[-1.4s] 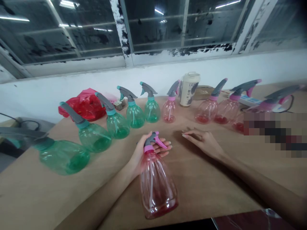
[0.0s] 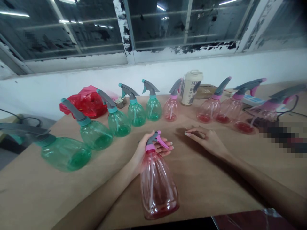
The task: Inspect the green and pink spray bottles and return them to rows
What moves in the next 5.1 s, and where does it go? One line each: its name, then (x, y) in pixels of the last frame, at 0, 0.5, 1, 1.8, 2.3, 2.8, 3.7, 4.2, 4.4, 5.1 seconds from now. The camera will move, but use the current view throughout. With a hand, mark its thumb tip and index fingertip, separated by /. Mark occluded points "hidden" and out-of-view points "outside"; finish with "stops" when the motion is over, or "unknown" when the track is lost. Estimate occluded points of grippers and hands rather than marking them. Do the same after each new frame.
pink spray bottle: (158, 181) (160, 185) (152, 161) (196, 122) (191, 107) stops
pink spray bottle: (210, 107) (210, 107) (210, 107) (210, 107) (210, 107) (210, 107) (214, 105) (216, 127) (199, 148) (150, 173)
left hand: (155, 132)/(166, 140) (158, 136)/(161, 144) (139, 121)/(148, 125) (164, 142)/(158, 130) (168, 148)/(163, 136) (168, 148)/(164, 135) (168, 147)/(163, 136) (169, 147)/(165, 138) (170, 150)/(165, 136) (157, 132)/(156, 121)
right hand: (188, 135)/(186, 134) (188, 135)/(186, 134) (172, 169)/(169, 146) (190, 136)/(197, 116) (184, 118)/(197, 107) (185, 116)/(197, 103) (208, 108)/(219, 103) (208, 129)/(217, 121) (188, 154)/(196, 139) (165, 163)/(165, 143)

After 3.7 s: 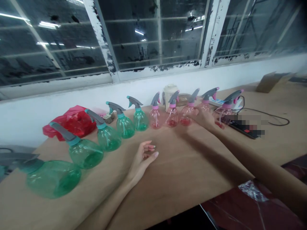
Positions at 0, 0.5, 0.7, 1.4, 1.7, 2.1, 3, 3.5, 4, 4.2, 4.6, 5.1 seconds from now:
pink spray bottle: (188, 112) (188, 128) (172, 145) (138, 165) (141, 177) (144, 187) (144, 191) (142, 193) (142, 197) (140, 196) (143, 191) (144, 194)
left hand: (156, 152)/(151, 144) (156, 152)/(153, 145) (157, 154)/(153, 143) (143, 140)/(142, 131) (137, 138)/(142, 136) (144, 144)/(147, 148) (142, 143)/(146, 148) (139, 141)/(155, 149) (143, 144)/(151, 156) (140, 141)/(153, 152) (136, 140)/(152, 148) (140, 141)/(153, 152)
right hand: (186, 114)/(194, 109) (187, 131)/(193, 124) (172, 155)/(179, 142) (153, 167)/(153, 149) (163, 139)/(165, 137) (166, 140)/(167, 138) stops

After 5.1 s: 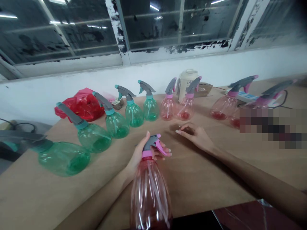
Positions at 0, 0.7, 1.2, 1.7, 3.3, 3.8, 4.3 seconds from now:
pink spray bottle: (150, 188) (151, 188) (149, 164) (149, 146) (205, 104) stops
pink spray bottle: (225, 104) (225, 104) (225, 104) (225, 104) (225, 104) (222, 102) (244, 70)
left hand: (149, 132)/(163, 145) (149, 133)/(155, 145) (127, 123)/(141, 126) (144, 144)/(137, 125) (155, 147)/(160, 143) (159, 151)/(163, 144) (161, 153)/(164, 146)
right hand: (179, 132)/(180, 132) (178, 132)/(180, 132) (157, 169)/(157, 147) (146, 169)/(153, 140) (224, 98)/(232, 97) (223, 91)/(227, 93) (253, 54)/(258, 56)

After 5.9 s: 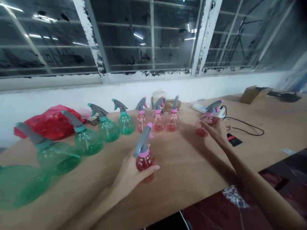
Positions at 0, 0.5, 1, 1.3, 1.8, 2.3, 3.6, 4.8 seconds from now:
pink spray bottle: (145, 162) (130, 163) (129, 166) (122, 175) (124, 198) (124, 190) (123, 194) (117, 206)
pink spray bottle: (206, 123) (217, 132) stops
left hand: (157, 165)/(150, 146) (135, 160)/(133, 144) (139, 146)/(138, 135) (123, 150)/(129, 140) (127, 153)/(132, 151) (119, 144)/(129, 147) (118, 145)/(131, 150) (125, 149)/(136, 159)
right hand: (200, 121)/(209, 118) (212, 132)/(220, 129) (211, 160)/(221, 146) (161, 153)/(162, 149) (145, 149)/(149, 149) (146, 148)/(150, 149) stops

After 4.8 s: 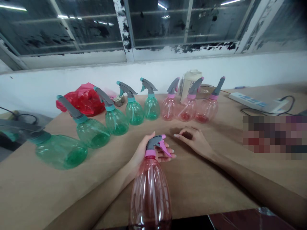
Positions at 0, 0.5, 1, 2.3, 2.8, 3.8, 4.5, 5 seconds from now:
pink spray bottle: (151, 189) (150, 172) (149, 179) (157, 159) (222, 128) (232, 117) stops
pink spray bottle: (272, 130) (272, 130) (272, 130) (272, 130) (272, 130) (272, 130) (275, 132) (207, 150)
left hand: (155, 134)/(168, 145) (144, 126)/(154, 130) (147, 127)/(158, 133) unknown
right hand: (177, 135)/(180, 139) (177, 136)/(180, 139) (177, 136)/(180, 139) (149, 189)/(160, 149) (214, 136)/(227, 125) (243, 127)/(255, 120) (269, 130)/(280, 130) (203, 158)/(212, 143)

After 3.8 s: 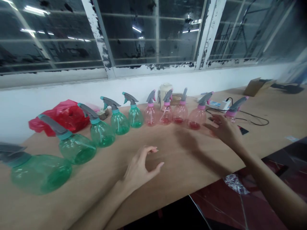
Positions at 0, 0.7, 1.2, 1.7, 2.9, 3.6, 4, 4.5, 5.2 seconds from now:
pink spray bottle: (227, 119) (224, 124) (181, 145) (139, 161) (140, 176) (139, 182) (141, 180) stops
left hand: (159, 163)/(156, 151) (159, 165)/(154, 148) (158, 162)/(153, 145) (144, 149)/(138, 133) (133, 138)/(143, 141) (136, 137)/(140, 145) (135, 138)/(145, 141) (135, 138)/(145, 143) (133, 138)/(144, 141)
right hand: (204, 123)/(211, 117) (219, 123)/(226, 122) (179, 151)/(185, 138) (134, 189)/(134, 153) (158, 137)/(160, 139) (158, 138)/(162, 141) (158, 138)/(161, 141) (158, 138)/(161, 141) (157, 142)/(158, 139)

